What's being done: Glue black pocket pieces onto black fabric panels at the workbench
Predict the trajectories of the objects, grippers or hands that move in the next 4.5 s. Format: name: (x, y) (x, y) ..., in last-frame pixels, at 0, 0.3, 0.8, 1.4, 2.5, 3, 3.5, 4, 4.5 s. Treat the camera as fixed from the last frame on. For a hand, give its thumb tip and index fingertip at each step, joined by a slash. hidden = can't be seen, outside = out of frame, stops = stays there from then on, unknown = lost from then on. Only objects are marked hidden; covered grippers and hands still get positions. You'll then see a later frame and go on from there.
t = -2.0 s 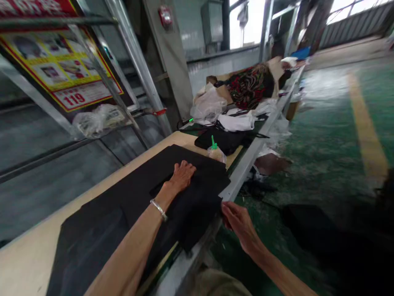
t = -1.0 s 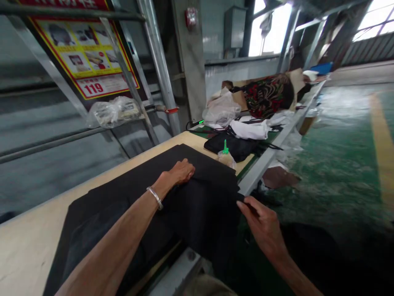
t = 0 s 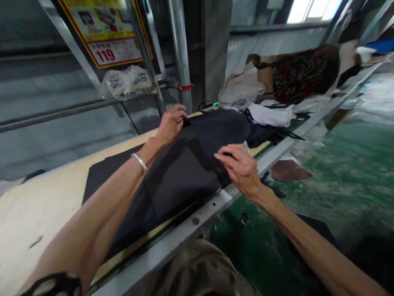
black pocket piece: (194, 156) (200, 166) (197, 167) (197, 167) (208, 162) (208, 163) (202, 162) (203, 163) (204, 170)
left hand: (181, 120)/(187, 120) (177, 146)/(184, 146) (177, 152)/(184, 150) (205, 190)/(210, 178) (205, 189)/(208, 181) (206, 189)/(208, 181) (206, 187)/(209, 181) (203, 173)/(207, 178) (197, 144)/(195, 139)
right hand: (223, 159)/(213, 158) (212, 180)/(204, 178) (211, 182)/(203, 180) (228, 162)/(222, 154) (230, 159)/(228, 151) (231, 159)/(228, 150) unknown

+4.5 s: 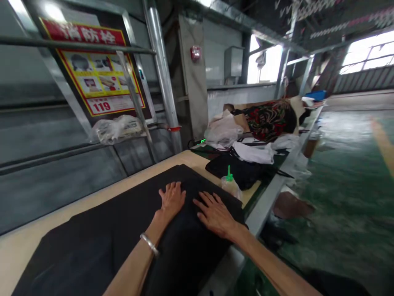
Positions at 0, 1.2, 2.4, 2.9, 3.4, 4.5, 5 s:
black pocket piece: (194, 226) (193, 221) (196, 219) (198, 221) stops
left hand: (184, 191)/(182, 184) (191, 190)/(192, 185) (190, 190)/(189, 182) (188, 189)/(188, 186) (215, 194)/(215, 187) (206, 196)/(199, 186) (205, 195)/(199, 186)
right hand: (198, 213)/(193, 201) (199, 214)/(193, 201) (197, 225)/(196, 210) (197, 260)/(196, 227) (200, 254)/(197, 226) (247, 204)/(239, 198) (243, 217)/(227, 207)

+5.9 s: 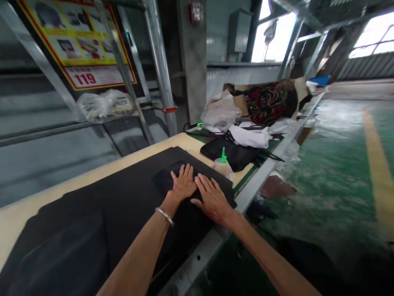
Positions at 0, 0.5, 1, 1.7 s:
left hand: (195, 176)/(192, 167) (184, 166)/(179, 160) (186, 175)/(177, 166) (172, 184)/(163, 175)

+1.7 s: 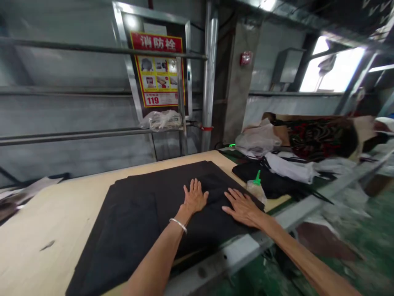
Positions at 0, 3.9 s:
black pocket piece: (215, 207) (59, 233)
large black fabric panel: (169, 210) outside
left hand: (206, 190)/(199, 181) outside
right hand: (222, 202)/(224, 189) (102, 174)/(106, 176)

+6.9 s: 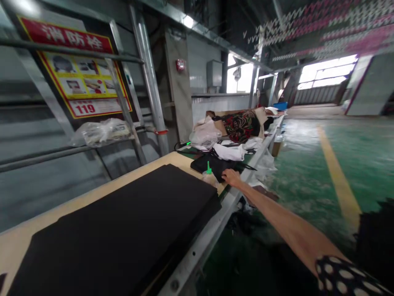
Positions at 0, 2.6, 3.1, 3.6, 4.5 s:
black pocket piece: (215, 166) hidden (108, 251) (100, 250) (102, 279)
black pocket piece: hidden (218, 166) (221, 165) (221, 149) (166, 215)
right hand: (223, 177)/(222, 178) (228, 162)/(230, 166) (224, 152)/(226, 156) (216, 128)/(223, 136) (147, 256)/(147, 246)

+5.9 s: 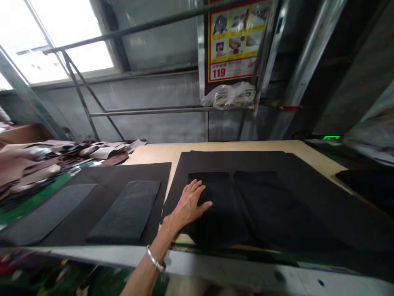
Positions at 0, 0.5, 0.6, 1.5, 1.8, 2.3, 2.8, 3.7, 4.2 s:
glue bottle with green nozzle: hidden (290, 192) (257, 186) (208, 178) (199, 176) (217, 176) (223, 174) (206, 172) (211, 175)
left hand: (208, 203)/(206, 187) (199, 199)/(196, 187) (199, 199)/(195, 187) (193, 194)/(193, 189) stops

